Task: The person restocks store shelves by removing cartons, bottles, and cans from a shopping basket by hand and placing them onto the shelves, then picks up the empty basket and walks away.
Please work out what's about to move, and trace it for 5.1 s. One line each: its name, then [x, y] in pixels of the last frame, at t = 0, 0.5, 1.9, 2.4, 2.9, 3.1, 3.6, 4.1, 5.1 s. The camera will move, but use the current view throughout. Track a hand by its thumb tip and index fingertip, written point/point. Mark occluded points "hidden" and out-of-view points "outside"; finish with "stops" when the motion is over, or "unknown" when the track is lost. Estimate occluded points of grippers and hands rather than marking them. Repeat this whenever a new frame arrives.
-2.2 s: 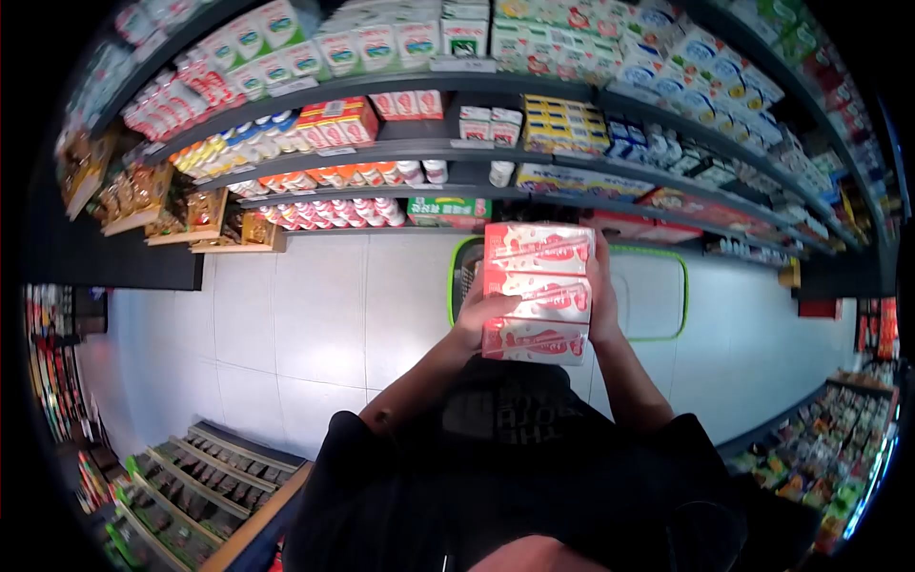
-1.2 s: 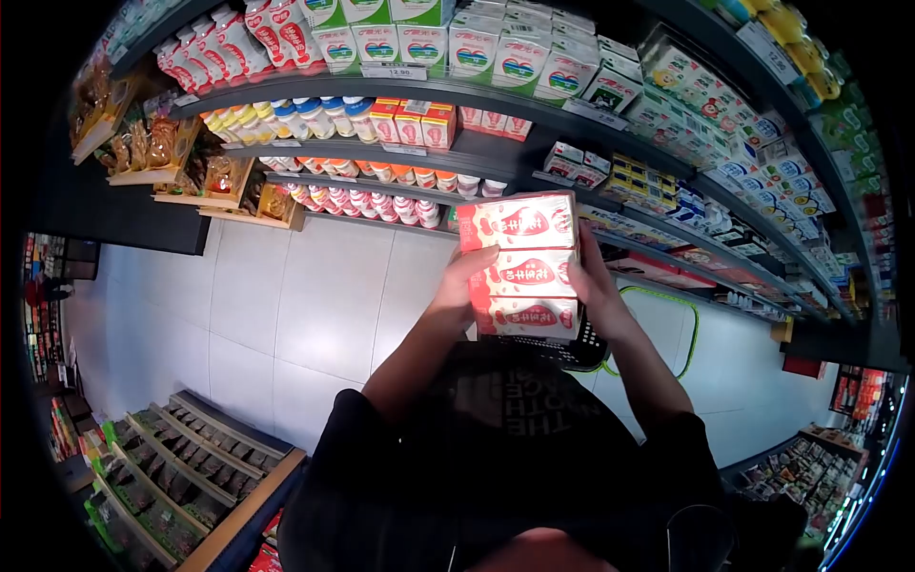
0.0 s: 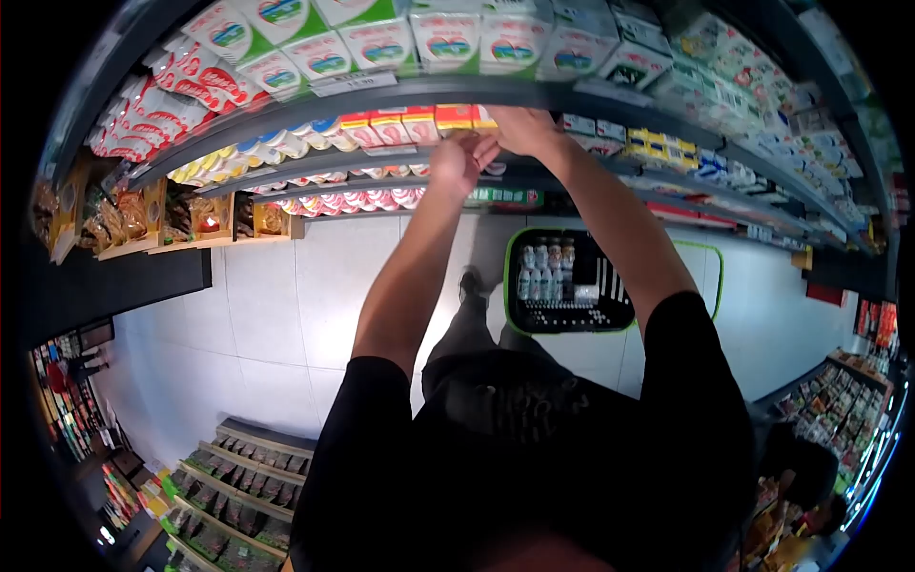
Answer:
red and cream drink carton multipack: [469, 119] [498, 119] stops
white and green milk carton multipack: [585, 295] [592, 289] [649, 358] [601, 89] outside outside hidden hidden hidden
orange-capped bottle four-pack: [548, 256] [548, 256] [548, 256] [548, 256] [548, 256] [548, 256] [548, 256] [548, 256] [521, 320]
left hand: [464, 128]/[476, 127] [429, 275]/[424, 271] [608, 350]/[584, 278] [513, 128]/[514, 83] outside/[533, 21] outside/[490, 37] [445, 185]/[458, 195] [453, 341]/[447, 340] [550, 313]/[543, 295]
right hand: [496, 120]/[475, 91] [595, 291]/[605, 269] [714, 401]/[743, 336] [661, 183]/[740, 79] outside outside [686, 207]/[692, 188] [570, 296]/[585, 290] [561, 283]/[566, 262]

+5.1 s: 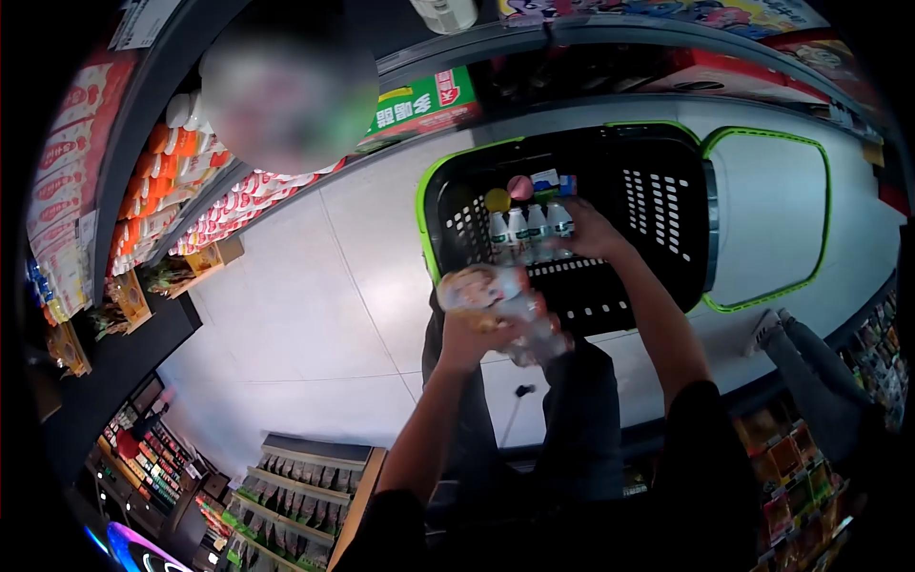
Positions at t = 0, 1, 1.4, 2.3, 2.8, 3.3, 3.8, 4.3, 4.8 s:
orange-capped bottle four-pack: [500, 312] [339, 449] [333, 457] [843, 390] [878, 263] hidden hidden hidden hidden
white and green bottle four-pack: [532, 233] outside hidden hidden hidden hidden hidden hidden hidden
left hand: [516, 338]/[501, 296] outside/[242, 555] unknown
right hand: [550, 246]/[556, 198] outside unknown

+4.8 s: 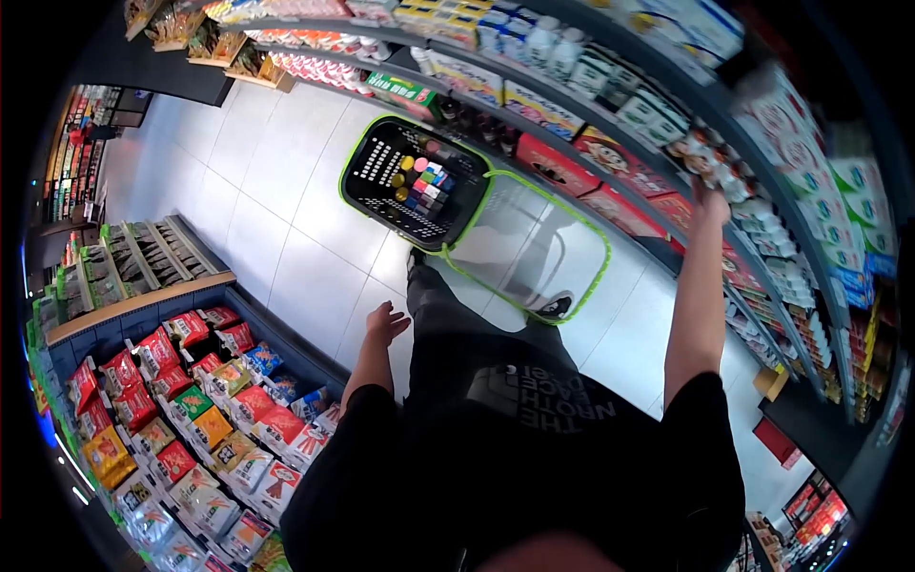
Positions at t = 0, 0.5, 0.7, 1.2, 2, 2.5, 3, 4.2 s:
black shopping basket with green trim: [416, 183] [418, 185] [419, 182] [424, 181] [472, 205] [487, 208] stops
blue Vitasoy carton: [442, 180] [442, 180] [442, 180] [442, 180] [488, 199] [507, 209] [463, 212] [423, 247]
white and green milk carton: hidden [426, 186] [426, 186] [426, 186] [426, 186] [426, 186] [495, 217] [503, 275]
left hand: [388, 301]/[391, 307] [377, 208]/[375, 204] [374, 194]/[373, 184] [363, 198]/[356, 176] [405, 217]/[394, 194] [438, 222]/[438, 197] [469, 217]/[469, 209] [404, 217]/[456, 233]
right hand: [717, 175]/[715, 175] [423, 209]/[428, 200] [427, 209]/[434, 202] [416, 176]/[424, 164] [486, 207]/[497, 192] [509, 214]/[513, 209] [490, 212]/[501, 201] [528, 301]/[535, 233]

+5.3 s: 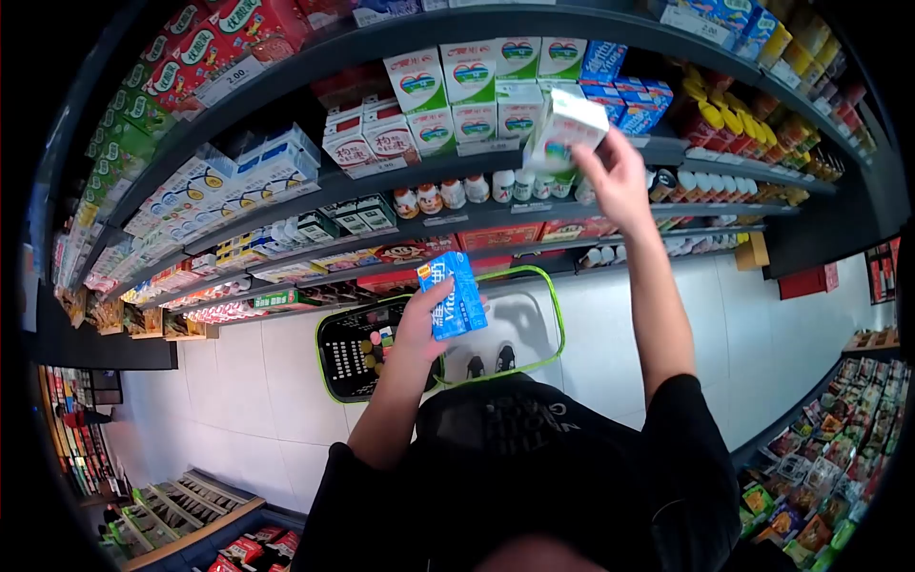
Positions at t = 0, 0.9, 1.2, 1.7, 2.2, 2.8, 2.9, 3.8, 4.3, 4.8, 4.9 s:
blue Vitasoy carton: [452, 295] [511, 209] [645, 171] [670, 110] [658, 117] stops
white and green milk carton: [566, 134] [563, 113] stops
white milk carton with yellow drop: [413, 371] [413, 371] [413, 371] [413, 371] [413, 371] [413, 371] [413, 371] [327, 383] [389, 319] [394, 284] [380, 287]
red and white date milk carton: [411, 362] [411, 362] [411, 362] [411, 362] [411, 362] [411, 362] [411, 362] [407, 383] [382, 329] [389, 338] [387, 340]
left hand: [448, 286]/[462, 270] [507, 229]/[503, 170] [613, 192]/[619, 131] [507, 188]/[498, 153] [431, 351]/[415, 331] [327, 436]/[326, 435] [326, 438]/[325, 436] [306, 384]/[322, 356] [297, 326]/[323, 303] [295, 329]/[317, 309] [287, 331]/[315, 310]
right hand: [573, 149]/[574, 125] [535, 188]/[542, 158] [654, 188]/[660, 154] [675, 116]/[675, 103] [676, 132]/[695, 126] [391, 368]/[388, 348] [393, 368]/[390, 344] [307, 362]/[314, 327] [354, 336]/[373, 297] [401, 264]/[356, 262] [383, 279]/[342, 271]

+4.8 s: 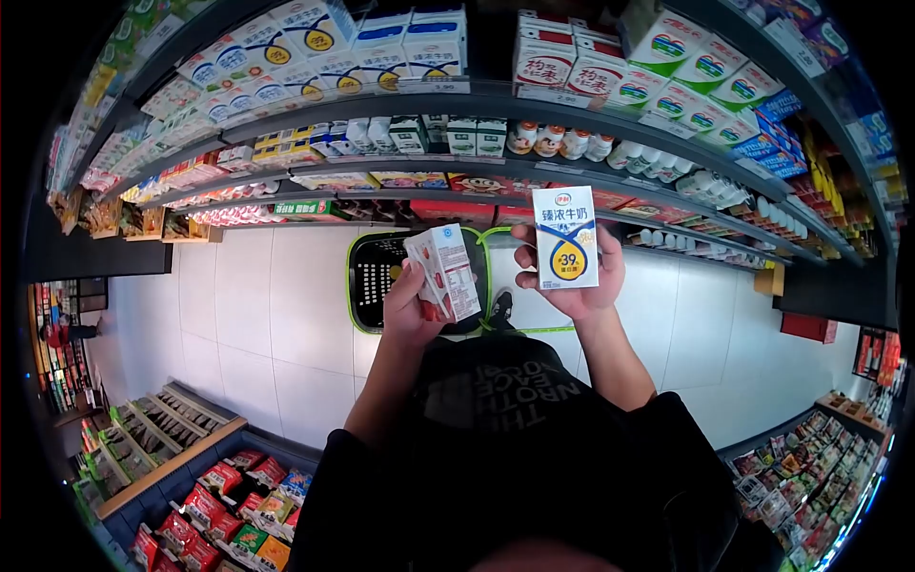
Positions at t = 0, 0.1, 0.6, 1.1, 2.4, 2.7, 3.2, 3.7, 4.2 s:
white milk carton with yellow drop: [566, 237] [552, 239] [410, 146] [385, 5] [377, 15] stops
red and white date milk carton: [445, 273] [438, 276] [348, 272] [295, 247] [534, 46] [528, 19] [514, 50] hidden hidden
left hand: [412, 264]/[444, 242] [394, 264]/[432, 241] [255, 277]/[297, 257] [196, 292]/[231, 243] [435, 198]/[426, 150] [423, 207]/[417, 175] [392, 272]/[386, 254] [340, 375]/[344, 379] [402, 296]/[400, 290]
right hand: [605, 225]/[538, 202] [590, 237]/[522, 208] [412, 146]/[426, 119] outside [493, 44]/outside [501, 9]/outside [493, 41]/[490, 14] [403, 202]/[395, 181] [423, 271]/[412, 256]

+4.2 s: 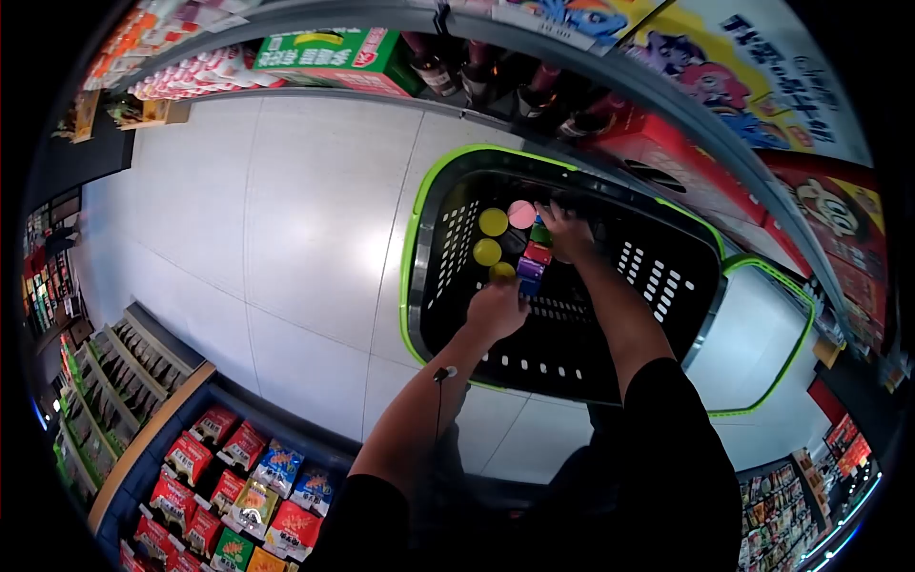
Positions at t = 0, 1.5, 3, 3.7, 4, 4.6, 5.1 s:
green yogurt drink carton: [540, 235] outside hidden hidden hidden hidden hidden

